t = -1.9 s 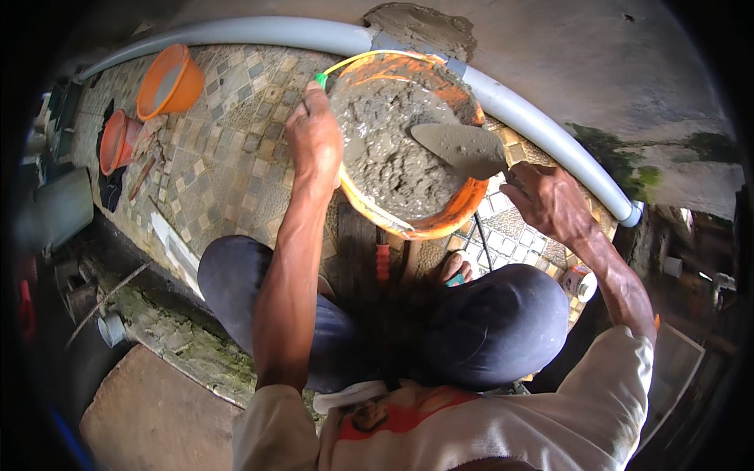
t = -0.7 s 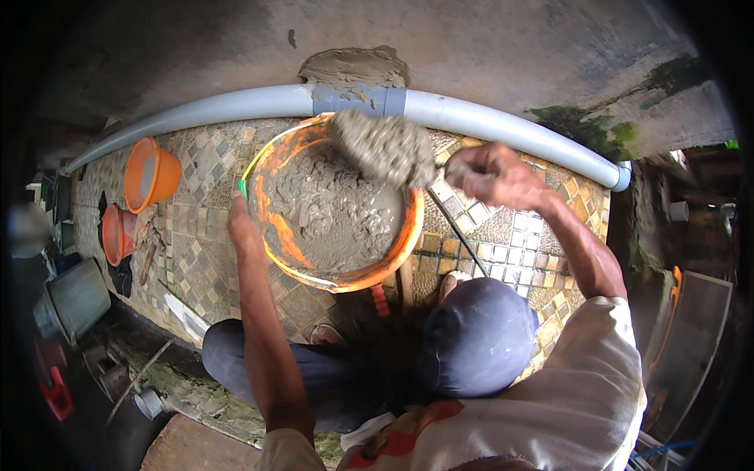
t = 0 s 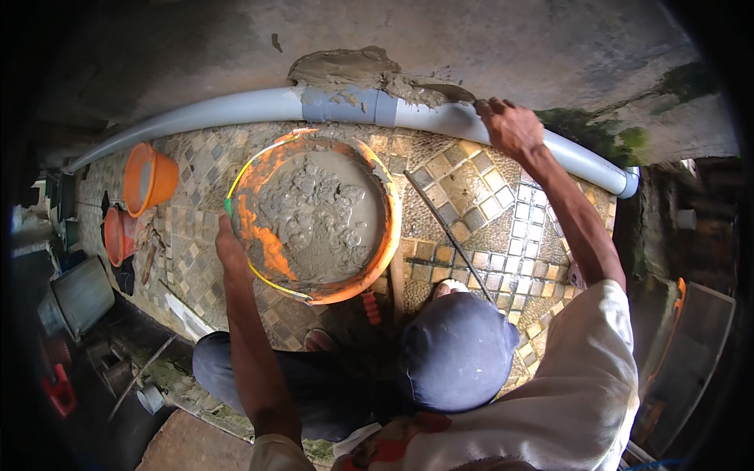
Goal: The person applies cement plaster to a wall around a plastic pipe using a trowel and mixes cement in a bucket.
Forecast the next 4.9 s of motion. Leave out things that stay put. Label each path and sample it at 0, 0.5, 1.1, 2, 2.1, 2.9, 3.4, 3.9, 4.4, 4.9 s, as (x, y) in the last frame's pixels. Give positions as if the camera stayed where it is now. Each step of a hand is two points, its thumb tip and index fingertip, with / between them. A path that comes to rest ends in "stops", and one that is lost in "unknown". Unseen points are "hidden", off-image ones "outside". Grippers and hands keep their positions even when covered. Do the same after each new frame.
orange cement bucket with yellow handle: (315, 217) (313, 214) (305, 212) (333, 209) (331, 209) (329, 209) (323, 206) (331, 204) (343, 204) (345, 208)
pointed metal trowel: (454, 95) (455, 91) (457, 214) (382, 171) (384, 182) (369, 262) (425, 159) (490, 104) (361, 163) (389, 184)
left hand: (223, 214)/(246, 206) (221, 213)/(241, 205) (221, 210)/(245, 200) (231, 180)/(262, 194) (231, 179)/(264, 193) (231, 175)/(264, 193) (222, 189)/(245, 190) (227, 187)/(248, 187) (241, 165)/(269, 184) (241, 167)/(273, 187)
right hand: (487, 115)/(484, 104) (492, 110)/(481, 103) (466, 255)/(473, 248) (420, 190)/(422, 175) (409, 198)/(417, 186) (384, 269)/(394, 264) (482, 192)/(480, 192) (531, 149)/(533, 132) (399, 170)/(407, 160) (446, 217)/(436, 200)

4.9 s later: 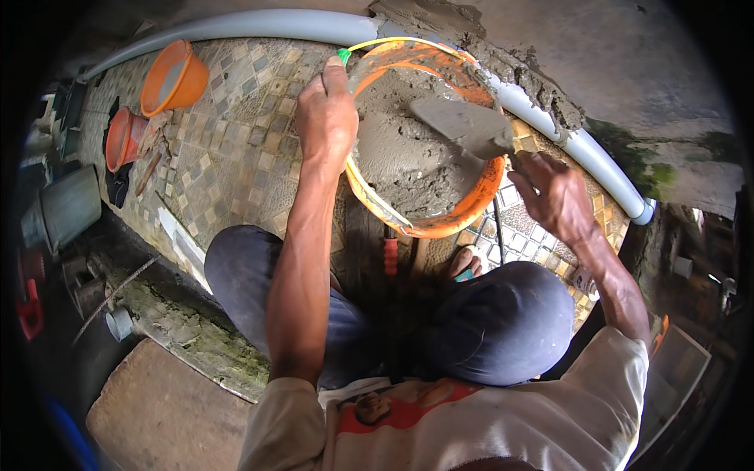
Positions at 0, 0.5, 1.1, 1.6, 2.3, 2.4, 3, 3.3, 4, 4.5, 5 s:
orange cement bucket with yellow handle: (428, 138) (425, 139) (426, 140) (399, 137) (349, 144) (347, 145) (334, 146) (341, 143) (402, 138) (436, 138) (432, 140)
pointed metal trowel: (471, 131) (433, 154) (432, 193) (423, 175) (620, 152) (623, 171) (604, 153) (605, 148) (499, 138) (457, 185) (426, 197)
left hand: (331, 61)/(350, 96) (334, 59)/(355, 98) (342, 64)/(359, 99) (305, 75)/(315, 95) (259, 108)/(282, 110) (263, 105)/(286, 106) (255, 110)/(278, 111) (260, 107)/(282, 107) (299, 75)/(315, 91) (354, 53)/(368, 90) (348, 57)/(357, 86)
right hand: (518, 177)/(512, 160) (483, 177)/(481, 162) (448, 201)/(455, 197) (469, 214)/(469, 205) (628, 191)/(629, 195) (623, 211)/(630, 209) (620, 189)/(624, 182) (614, 176)/(616, 168) (546, 175)/(551, 161) (487, 207)/(486, 198) (466, 214)/(464, 211)

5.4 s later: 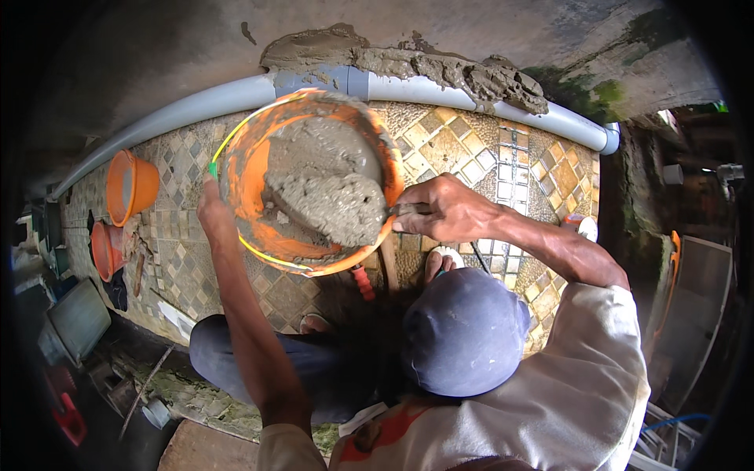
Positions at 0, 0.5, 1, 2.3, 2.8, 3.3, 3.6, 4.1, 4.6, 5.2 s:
orange cement bucket with yellow handle: (310, 183) (296, 197) (297, 198) (299, 193) (299, 194) (310, 185) (332, 173) (328, 176) (332, 174) (340, 173)
pointed metal trowel: (345, 208) (430, 145) (413, 147) (386, 124) (387, 129) (403, 131) (379, 120) (352, 175) (370, 217) (364, 222)
left hand: (206, 178)/(221, 176) (204, 205)/(223, 197) (203, 206)/(224, 200) (205, 202)/(223, 200) (205, 204)/(223, 202) (207, 187)/(227, 186) (223, 143)/(250, 168) (225, 144)/(255, 164) (233, 136)/(262, 155) (237, 135)/(264, 146)
right hand: (403, 225)/(407, 218) (483, 154)/(485, 160) (440, 142)/(446, 146) (409, 116)/(411, 130) (407, 130)/(414, 133) (451, 168)/(452, 149) (420, 138)/(420, 122) (398, 182)/(393, 169) (383, 224)/(391, 213) (385, 232)/(386, 223)

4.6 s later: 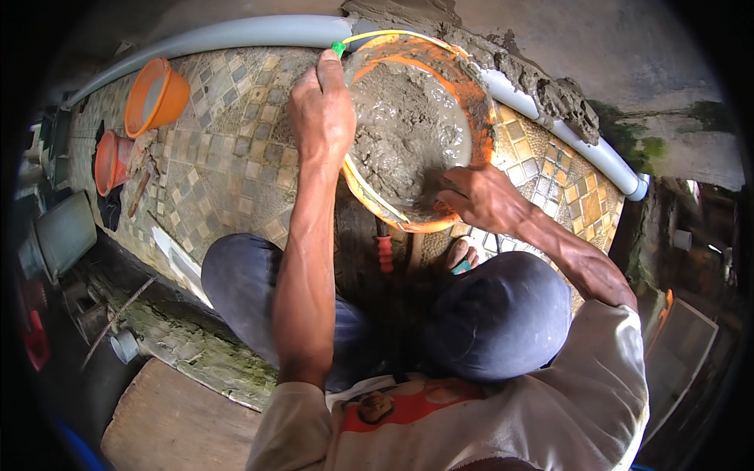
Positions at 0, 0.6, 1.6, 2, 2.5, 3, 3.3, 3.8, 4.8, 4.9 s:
orange cement bucket with yellow handle: (418, 131) (428, 132) (346, 141) (343, 146) (338, 143) (339, 144) (341, 145) (344, 146) stops
pointed metal trowel: (431, 186) (425, 189) (512, 152) (522, 155) (508, 138) (503, 117) (507, 113) (526, 113) (550, 123) (541, 122)
left hand: (330, 54)/(346, 87) (339, 53)/(354, 78) (250, 112)/(269, 114) (244, 118)/(266, 119) (243, 116)/(264, 119) (244, 116)/(264, 119) stops
right hand: (444, 196)/(453, 188) (444, 205)/(445, 197) (552, 169)/(550, 177) (549, 179)/(550, 177) (525, 149)/(527, 152) (523, 140)/(534, 142) (530, 136)/(540, 134) (552, 141)/(560, 137) (558, 155)/(556, 169) (549, 152)/(552, 161)

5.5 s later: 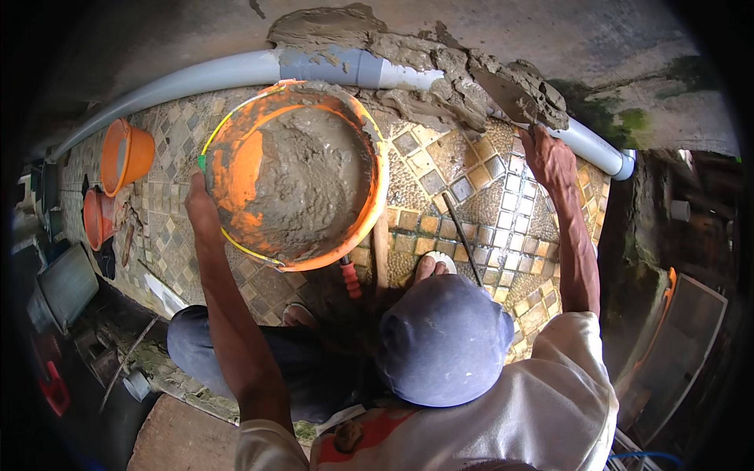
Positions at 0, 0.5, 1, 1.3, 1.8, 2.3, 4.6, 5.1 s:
orange cement bucket with yellow handle: (296, 175) (293, 176) (291, 175) (291, 171) (281, 169) (273, 170) (272, 179) (282, 179)
pointed metal trowel: (508, 99) (510, 113) (546, 108) (559, 120) (526, 145) (543, 119) (585, 144) (496, 112)
right hand: (523, 135)/(534, 133) (533, 147)/(541, 145) (572, 133)/(580, 139) (586, 151)/(581, 161) (523, 158)/(513, 171) (534, 127)/(524, 134) (585, 163)/(575, 177) (509, 132)/(507, 149)

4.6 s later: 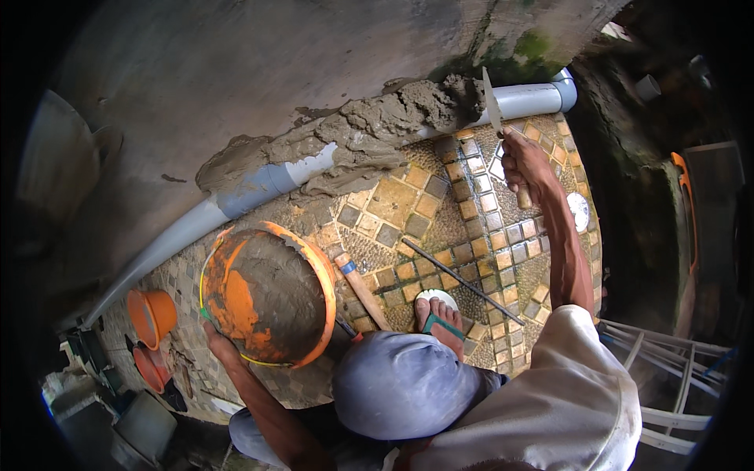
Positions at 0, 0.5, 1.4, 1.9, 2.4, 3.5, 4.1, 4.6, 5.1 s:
orange cement bucket with yellow handle: (269, 294) (274, 293) (279, 293) (276, 292) (278, 292) (287, 275) (283, 285) stops
pointed metal trowel: (494, 112) (394, 148) (340, 131) (457, 95) (467, 124) (381, 208) (346, 292) (354, 258) (352, 287)
left hand: (204, 321)/(217, 310) (205, 320)/(219, 308) (206, 320)/(222, 309) (206, 319)/(220, 307) (206, 316)/(221, 305) (198, 296)/(216, 292) (196, 287)/(226, 285) (200, 281)/(228, 280) (201, 285)/(231, 288)
right hand: (506, 130)/(504, 151) (414, 159)/(424, 172) (362, 126)/(376, 112) (485, 97)/(497, 91) (495, 152)/(501, 145) (432, 236)/(430, 212) (363, 280)/(361, 266) (381, 258)/(392, 248) (369, 297)/(367, 275)

